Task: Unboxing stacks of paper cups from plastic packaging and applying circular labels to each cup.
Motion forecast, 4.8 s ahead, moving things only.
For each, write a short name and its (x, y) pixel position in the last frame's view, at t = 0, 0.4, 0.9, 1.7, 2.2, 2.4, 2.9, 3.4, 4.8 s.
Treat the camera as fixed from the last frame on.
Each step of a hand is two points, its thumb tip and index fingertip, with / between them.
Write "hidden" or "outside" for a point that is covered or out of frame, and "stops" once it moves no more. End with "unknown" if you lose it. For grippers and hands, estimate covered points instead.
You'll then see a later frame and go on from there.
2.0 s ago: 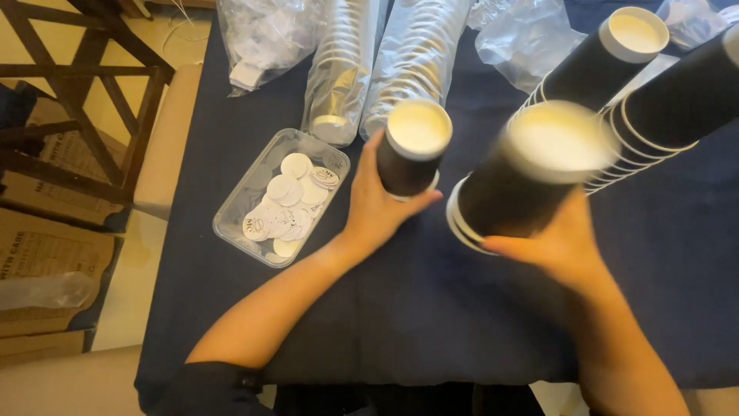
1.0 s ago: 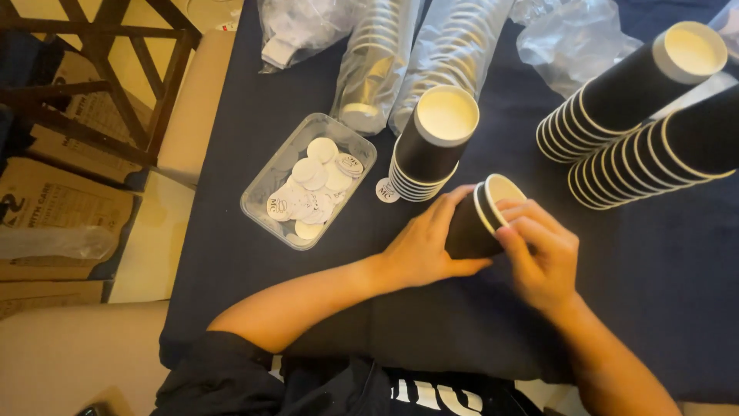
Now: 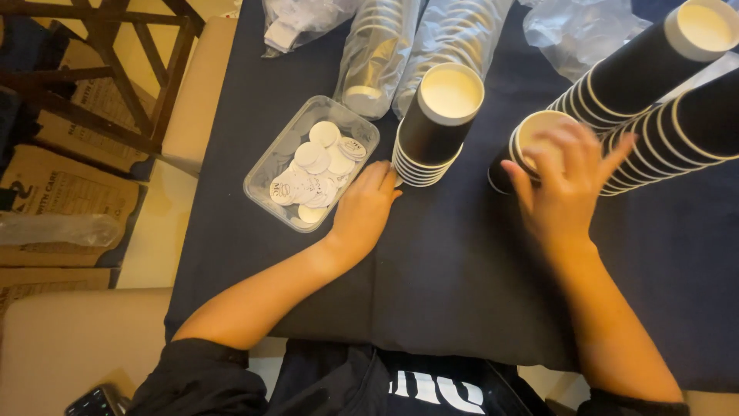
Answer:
round MC logo sticker: (395, 188) (396, 193) (399, 208) (446, 203) (441, 201) stops
left hand: (395, 189)/(392, 174) (416, 231)/(405, 203) (414, 231)/(414, 200) (439, 210)/(432, 198) (442, 219)/(447, 208) (438, 218)/(446, 204) (438, 221)/(448, 213) (432, 214)/(446, 201) (432, 220)/(446, 212)
right hand: (507, 157)/(530, 163) (451, 222)/(446, 215) (437, 215)/(426, 205) (454, 208)/(460, 199) (450, 214)/(450, 211) (451, 218)/(452, 212) (450, 220)/(453, 215) stops

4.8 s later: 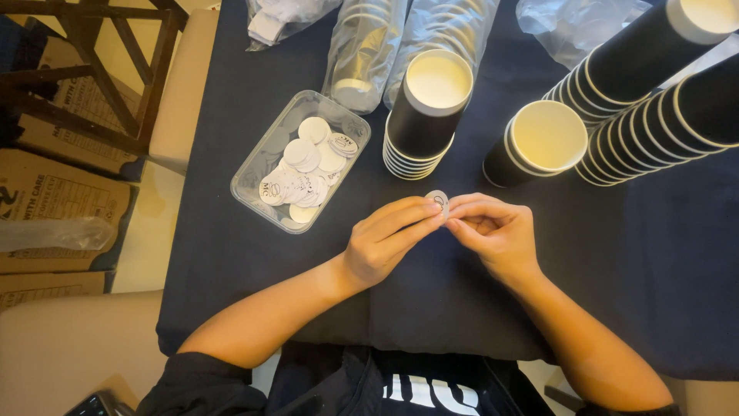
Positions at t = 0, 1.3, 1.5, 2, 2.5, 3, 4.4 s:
black paper cup: (547, 136) (547, 136) (547, 136) (547, 136) (547, 136) (547, 136) (553, 120)
round MC logo sticker: (436, 205) (435, 200) (435, 199) (438, 210) (437, 216) (422, 199) (504, 244)
left hand: (428, 220)/(443, 211) (429, 216)/(446, 209) (434, 223)/(450, 215) (442, 227)/(442, 212) (428, 217)/(425, 209) (408, 201)/(407, 211) (489, 233)/(499, 232)
right hand: (448, 223)/(449, 215) (444, 219)/(446, 210) (444, 219)/(445, 212) (443, 220)/(446, 221) (447, 221)/(450, 221) (531, 216)/(535, 203) (579, 139)/(576, 143)

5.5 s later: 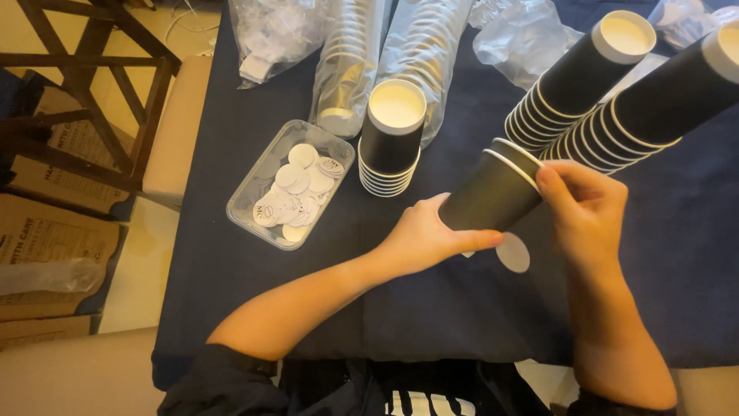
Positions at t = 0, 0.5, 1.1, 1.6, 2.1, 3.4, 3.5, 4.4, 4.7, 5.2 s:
black paper cup: (490, 194) (472, 185) (482, 211) (450, 190) (476, 223) (452, 171) (454, 172) (445, 177) stops
black paper cup: (520, 155) (500, 142) (558, 144) (497, 140) (502, 151) stops
round MC logo sticker: (513, 252) (495, 250) (501, 280) (427, 228) (445, 259) (491, 210) (487, 203) (457, 202) stops
left hand: (501, 240)/(475, 224) (480, 236)/(451, 206) (484, 265)/(441, 208) (449, 218)/(455, 201) (459, 246)/(477, 212) (429, 190)/(452, 161) (422, 184)/(452, 159) (420, 187)/(444, 145) (423, 190)/(441, 147) (424, 192)/(443, 146)
right hand: (541, 171)/(535, 174) (532, 160)/(526, 162) (614, 138)/(609, 140) (500, 156)/(494, 154) (484, 227)/(475, 196) (507, 209)/(496, 207) (503, 204)/(494, 198) (476, 200)/(476, 196) (478, 199)/(478, 192) (474, 196)/(479, 190)

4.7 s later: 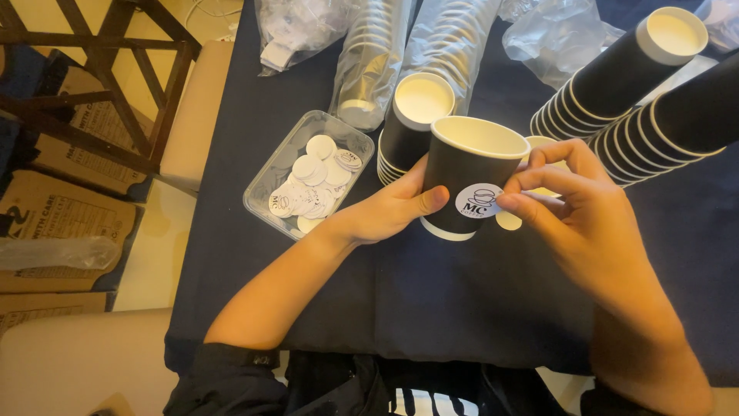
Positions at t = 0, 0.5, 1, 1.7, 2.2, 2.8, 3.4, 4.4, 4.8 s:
black paper cup: (468, 177) (467, 177) (480, 198) (476, 200) (476, 204) (602, 219) stops
black paper cup: (543, 153) (543, 153) (543, 153) (543, 153) (543, 153) (543, 153) (494, 202) (460, 194) (460, 194)
round MC logo sticker: (479, 201) (478, 200) (489, 222) (479, 223) (476, 227) (570, 234) stops
round white backing paper: (508, 220) (508, 220) (508, 220) (508, 220) (508, 220) (508, 220) hidden (487, 241) (465, 260)
left hand: (445, 190)/(465, 145) (447, 192)/(466, 144) (454, 214)/(475, 169) (448, 206)/(469, 163) (457, 215)/(465, 167) (528, 224)/(507, 152) (491, 242)/(478, 170) (442, 233)/(423, 192) (448, 265)/(451, 260)
right hand: (502, 201)/(503, 194) (498, 198)/(504, 192) (513, 207)/(538, 183) (462, 230)/(548, 141) (473, 240)/(539, 164) (566, 234)/(678, 208) (494, 238)/(500, 216) (490, 246)/(488, 245) (464, 259)/(479, 253)

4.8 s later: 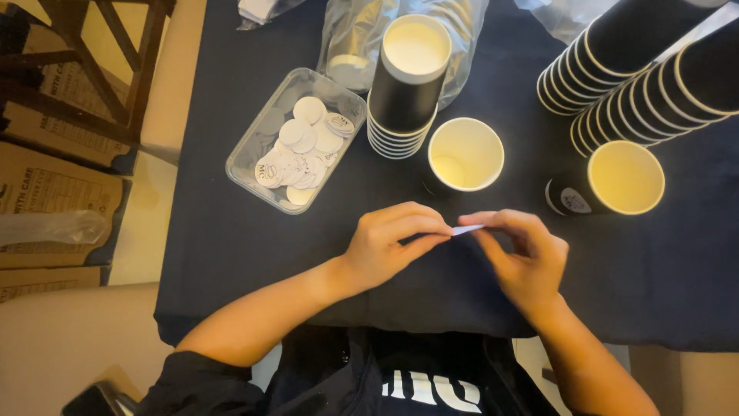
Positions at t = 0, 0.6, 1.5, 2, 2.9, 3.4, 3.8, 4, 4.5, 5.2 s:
round white backing paper: (466, 230) (494, 114) (492, 126) stops
round MC logo sticker: hidden hidden (338, 130) (331, 129) (430, 195) (432, 195) (431, 185) (430, 186) (431, 187) (431, 197)
left hand: (448, 235)/(451, 231) (318, 147)/(318, 136) (332, 139)/(326, 137) (345, 136)/(340, 138) (425, 191)/(423, 180) (419, 201)/(416, 191) (425, 207)/(431, 199) (427, 209)/(432, 201) (428, 210)/(432, 202) (427, 216)/(431, 209)
right hand: (465, 229)/(480, 222) (507, 132)/(495, 122) unknown

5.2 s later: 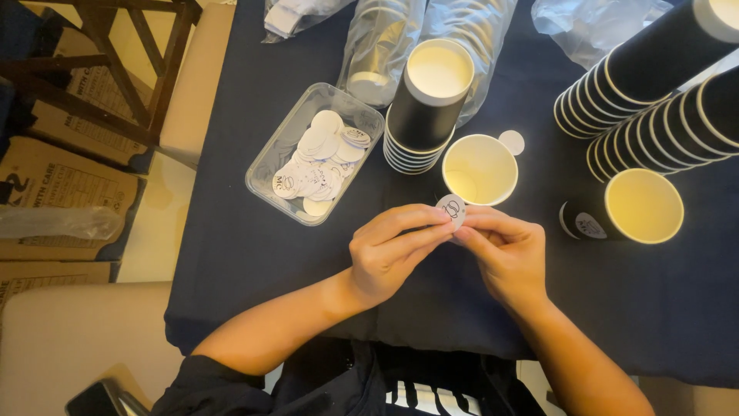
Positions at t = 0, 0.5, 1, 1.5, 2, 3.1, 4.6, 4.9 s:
black paper cup: (478, 173) (478, 173) (478, 173) (478, 173) (478, 173) (478, 173) (455, 217) (456, 217)
round MC logo sticker: (450, 211) (449, 211) (445, 208) (445, 213) (453, 217) (459, 246) (511, 203) (505, 210)
left hand: (447, 231)/(452, 224) (448, 230)/(453, 224) (445, 230)/(453, 224) (444, 234)/(449, 226) (456, 237)/(453, 223) (447, 262)/(444, 256) (447, 245)/(471, 192) (448, 248)/(469, 197)
right hand: (452, 230)/(459, 221) (452, 228)/(458, 221) (449, 227)/(455, 216) (450, 233)/(453, 227) (455, 231)/(458, 228) (473, 262)/(481, 251) (508, 206)/(574, 152) (518, 207)/(519, 214)

